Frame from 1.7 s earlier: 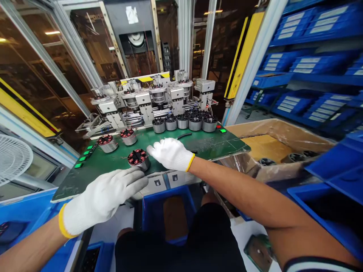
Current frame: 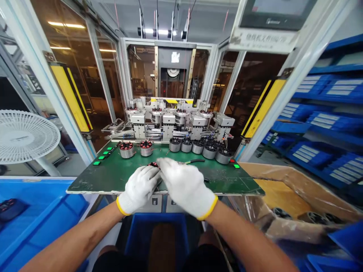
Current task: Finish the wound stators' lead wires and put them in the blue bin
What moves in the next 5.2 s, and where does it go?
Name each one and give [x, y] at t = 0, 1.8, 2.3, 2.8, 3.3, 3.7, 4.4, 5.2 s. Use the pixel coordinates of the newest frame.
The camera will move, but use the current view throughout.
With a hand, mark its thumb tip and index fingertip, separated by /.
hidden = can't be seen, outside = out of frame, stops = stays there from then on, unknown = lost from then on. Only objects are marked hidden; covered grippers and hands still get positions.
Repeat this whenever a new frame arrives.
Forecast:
left hand: [156, 181]/[162, 176] [161, 177]/[157, 159] [160, 177]/[159, 160] [159, 177]/[159, 161] [158, 180]/[160, 161] [159, 181]/[160, 161] [151, 182]/[163, 165] unknown

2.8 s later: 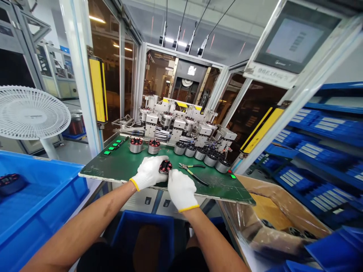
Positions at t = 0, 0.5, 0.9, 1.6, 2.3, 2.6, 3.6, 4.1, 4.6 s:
left hand: [167, 174]/[168, 159] [166, 177]/[169, 160] [166, 177]/[168, 160] [159, 177]/[171, 164] unknown
right hand: [171, 171]/[172, 176] [175, 172]/[175, 171] [175, 169]/[170, 178] [167, 182]/[162, 186] [183, 224]/[179, 229] [202, 193]/[197, 190] [186, 173]/[184, 174] unknown

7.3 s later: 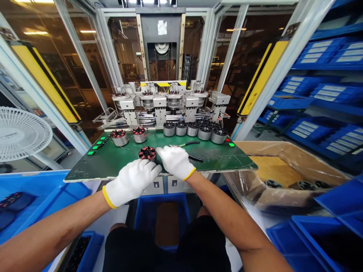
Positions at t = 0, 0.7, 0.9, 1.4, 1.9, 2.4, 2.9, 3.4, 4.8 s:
right hand: [162, 154]/[161, 152] [161, 171]/[160, 170] [164, 164]/[163, 162] [164, 162]/[162, 159] [162, 168]/[162, 168] [159, 174]/[159, 172] [160, 155]/[160, 151] [152, 171]/[157, 171] [155, 158]/[153, 169]

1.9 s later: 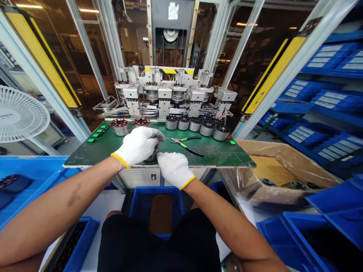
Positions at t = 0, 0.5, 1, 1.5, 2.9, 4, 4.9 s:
left hand: [157, 141]/[162, 141] [152, 153]/[155, 149] [151, 156]/[156, 149] [156, 149]/[157, 148] [155, 156]/[155, 139] [154, 157]/[155, 140] [148, 158]/[157, 141]
right hand: [164, 160]/[163, 160] [161, 165]/[160, 163] [164, 146]/[163, 142] [155, 162]/[159, 162] [158, 150]/[155, 159] [161, 150]/[157, 158] [154, 163]/[150, 165]

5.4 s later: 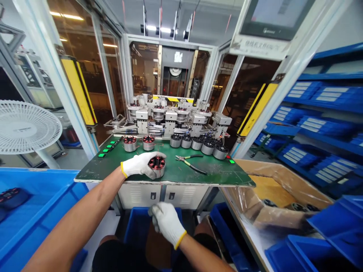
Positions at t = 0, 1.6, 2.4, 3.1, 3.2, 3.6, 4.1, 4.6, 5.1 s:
copper-wound stator with lead wires: [157, 166] [156, 166] [155, 167] [155, 170] [154, 171] [156, 170] [154, 166] [154, 168] [154, 175]
left hand: [152, 176]/[163, 157] [159, 170]/[161, 160] [160, 166]/[164, 156] [158, 171]/[164, 171] [157, 171]/[165, 169] [159, 170]/[164, 169] [154, 187]/[161, 186] [165, 154]/[166, 156] [160, 168]/[162, 167]
right hand: [156, 206]/[152, 215] [149, 178]/[141, 175] [165, 151]/[159, 152] [164, 183]/[163, 185] [163, 180]/[163, 181] [170, 171]/[167, 161] [168, 166]/[165, 161] [168, 178]/[167, 178] [164, 183]/[164, 181]

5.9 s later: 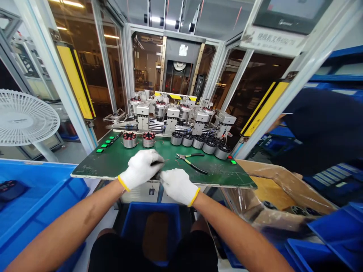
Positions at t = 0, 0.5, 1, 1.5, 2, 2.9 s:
left hand: [162, 165]/[162, 164] [160, 171]/[161, 163] [159, 171]/[161, 162] [162, 170]/[158, 156] [155, 172]/[159, 154] [157, 173]/[160, 155]
right hand: [164, 180]/[164, 181] [175, 166]/[171, 167] [192, 150]/[185, 143] [174, 176]/[173, 176] [154, 172]/[155, 158] [161, 170]/[166, 168]

